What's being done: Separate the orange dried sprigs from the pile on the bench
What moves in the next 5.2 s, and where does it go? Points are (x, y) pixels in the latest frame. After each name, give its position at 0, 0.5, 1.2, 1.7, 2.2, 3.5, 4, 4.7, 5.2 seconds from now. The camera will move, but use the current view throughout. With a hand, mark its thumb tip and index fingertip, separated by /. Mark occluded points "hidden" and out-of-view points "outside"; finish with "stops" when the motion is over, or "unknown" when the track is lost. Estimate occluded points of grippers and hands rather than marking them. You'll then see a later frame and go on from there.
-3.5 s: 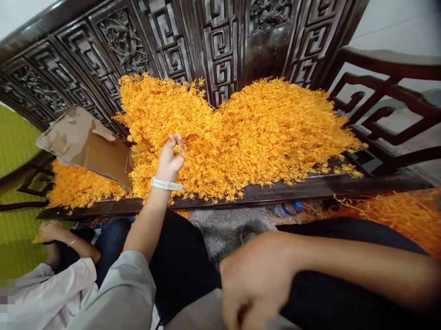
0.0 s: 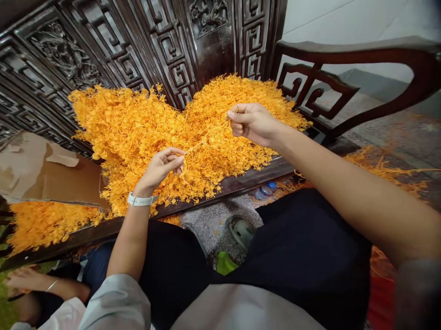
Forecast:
thin orange dried sprig: (201, 143) outside hidden hidden hidden hidden hidden hidden hidden
branched orange dried sprig: hidden hidden hidden hidden hidden (200, 121) (245, 87) (223, 147) (202, 158)
right hand: (225, 113)/(237, 121) (371, 164)/(358, 180) (288, 161)/(288, 162) (182, 137)/(185, 126) (187, 132)/(187, 133) (204, 104)/(208, 107) (265, 69)/(266, 76) (223, 126)/(226, 124) (233, 148)/(236, 143)

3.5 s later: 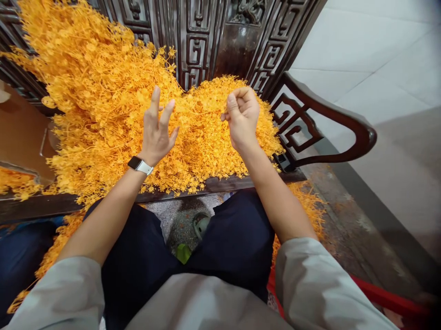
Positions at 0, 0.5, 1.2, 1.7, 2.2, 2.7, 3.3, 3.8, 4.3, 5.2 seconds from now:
branched orange dried sprig: (215, 110) (271, 95) (252, 149) (208, 151) (206, 146) (207, 152) (194, 155) (174, 138) (204, 147) (182, 141)
left hand: (182, 129)/(172, 103) (178, 135)/(173, 109) (244, 152)/(238, 136) (200, 141)/(191, 152) (207, 141)/(205, 141) (213, 142)/(207, 152) (200, 135)/(195, 146) (173, 112)/(170, 123) (211, 138)/(207, 137) (183, 113)/(183, 119)
right hand: (231, 94)/(228, 99) (300, 86)/(291, 94) (270, 127)/(258, 125) (244, 151)/(245, 147) (231, 131)/(228, 123) (206, 147)/(217, 155) (232, 120)/(224, 111) (263, 233)/(245, 228) (202, 151)/(212, 160) (246, 106)/(235, 111)

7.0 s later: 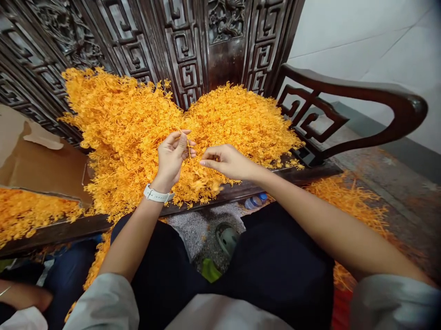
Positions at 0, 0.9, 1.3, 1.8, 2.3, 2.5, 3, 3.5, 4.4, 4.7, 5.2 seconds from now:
branched orange dried sprig: (195, 170) (211, 162) (213, 158) (196, 156) (208, 160) (212, 161) (207, 165) (210, 164) (224, 155) (228, 146) (213, 164)
left hand: (188, 133)/(189, 133) (213, 155)/(205, 161) (208, 155)/(205, 166) (188, 153)/(190, 157) (202, 164)/(204, 168) (210, 162)/(208, 170) (201, 161)/(202, 167) (210, 156)/(212, 159) (216, 160)/(215, 170) (219, 160)/(215, 174) (200, 164)/(203, 171)
right hand: (197, 164)/(204, 167) (211, 133)/(222, 152) (217, 123)/(229, 145) (233, 198)/(229, 192) (210, 159)/(213, 157) (217, 146)/(223, 147) (232, 148)/(240, 150) (234, 112)/(228, 124) (230, 115)/(231, 130) (247, 92)/(242, 110) (221, 165)/(227, 166)

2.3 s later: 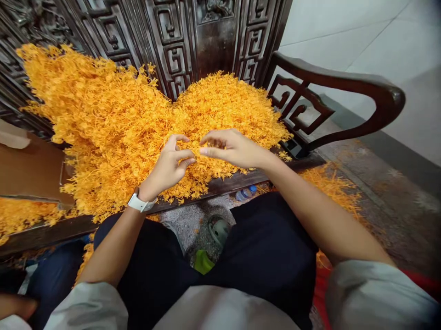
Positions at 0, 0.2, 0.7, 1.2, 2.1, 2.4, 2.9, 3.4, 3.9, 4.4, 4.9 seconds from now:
branched orange dried sprig: (196, 156) (201, 157) (197, 160) (199, 160) (213, 150) (217, 140) (202, 159) (204, 158) (201, 159) (176, 166) (166, 170)
left hand: (191, 159)/(193, 164) (199, 158)/(197, 166) (190, 157)/(191, 162) (199, 151)/(202, 154) (205, 156)/(204, 165) (208, 156)/(205, 170) (189, 160)/(192, 167) (186, 169)/(190, 174) (192, 159)/(190, 169) (177, 138)/(182, 143) (166, 147)/(158, 142)
right hand: (199, 155)/(202, 152) (205, 140)/(212, 142) (221, 143)/(230, 144) (223, 102)/(217, 116) (219, 105)/(221, 122) (236, 80)/(231, 100) (210, 160)/(217, 161) (210, 129)/(217, 142) (234, 108)/(250, 120) (215, 105)/(207, 118) (189, 267)/(209, 259)

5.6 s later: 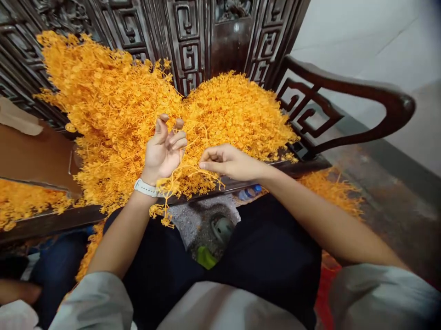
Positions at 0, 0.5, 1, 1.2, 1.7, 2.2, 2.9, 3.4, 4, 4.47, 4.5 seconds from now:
branched orange dried sprig: (181, 179) (202, 168) (208, 156) (201, 158) (172, 153) (191, 160) (186, 152) (184, 148) (194, 160) (156, 155) (158, 155)
left hand: (166, 114)/(174, 113) (210, 148)/(183, 117) (217, 145)/(193, 114) (207, 145)/(197, 130) (174, 127)/(165, 122) (191, 129)/(184, 132) (190, 139)/(181, 137) (180, 123)/(176, 122) (178, 115)/(189, 120) (132, 118)/(139, 120) (134, 118)/(140, 119)
right hand: (195, 169)/(200, 170) (219, 144)/(224, 148) (212, 154)/(219, 159) (217, 151)/(218, 155) (217, 237)/(222, 242) (192, 151)/(201, 158) (208, 264)/(223, 250) (208, 150)/(206, 140) (194, 163)/(204, 165) (207, 226)/(216, 232) (206, 203)/(210, 211)

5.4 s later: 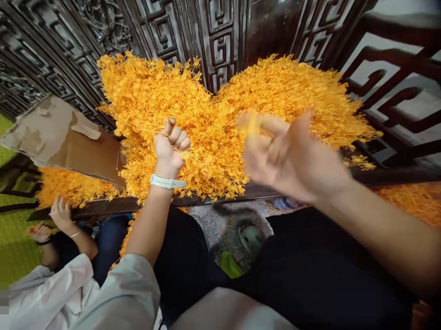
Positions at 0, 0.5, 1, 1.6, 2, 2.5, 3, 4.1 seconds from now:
branched orange dried sprig: (187, 158) (208, 168) (196, 162) (180, 153) (195, 159) (194, 150) (240, 145) hidden
left hand: (165, 120)/(172, 125) (192, 122)/(202, 133) (175, 126)/(180, 129) (158, 123)/(162, 127) (174, 124)/(181, 130) (183, 117)/(191, 125) (234, 145)/(223, 156) (214, 135)/(212, 131)
right hand: (268, 132)/(241, 159) (217, 195)/(216, 205) (244, 122)/(234, 133) (238, 325)/(260, 308) (209, 189)/(209, 166) (210, 304)/(212, 287) (252, 128)/(255, 128) (417, 257)/(342, 227)

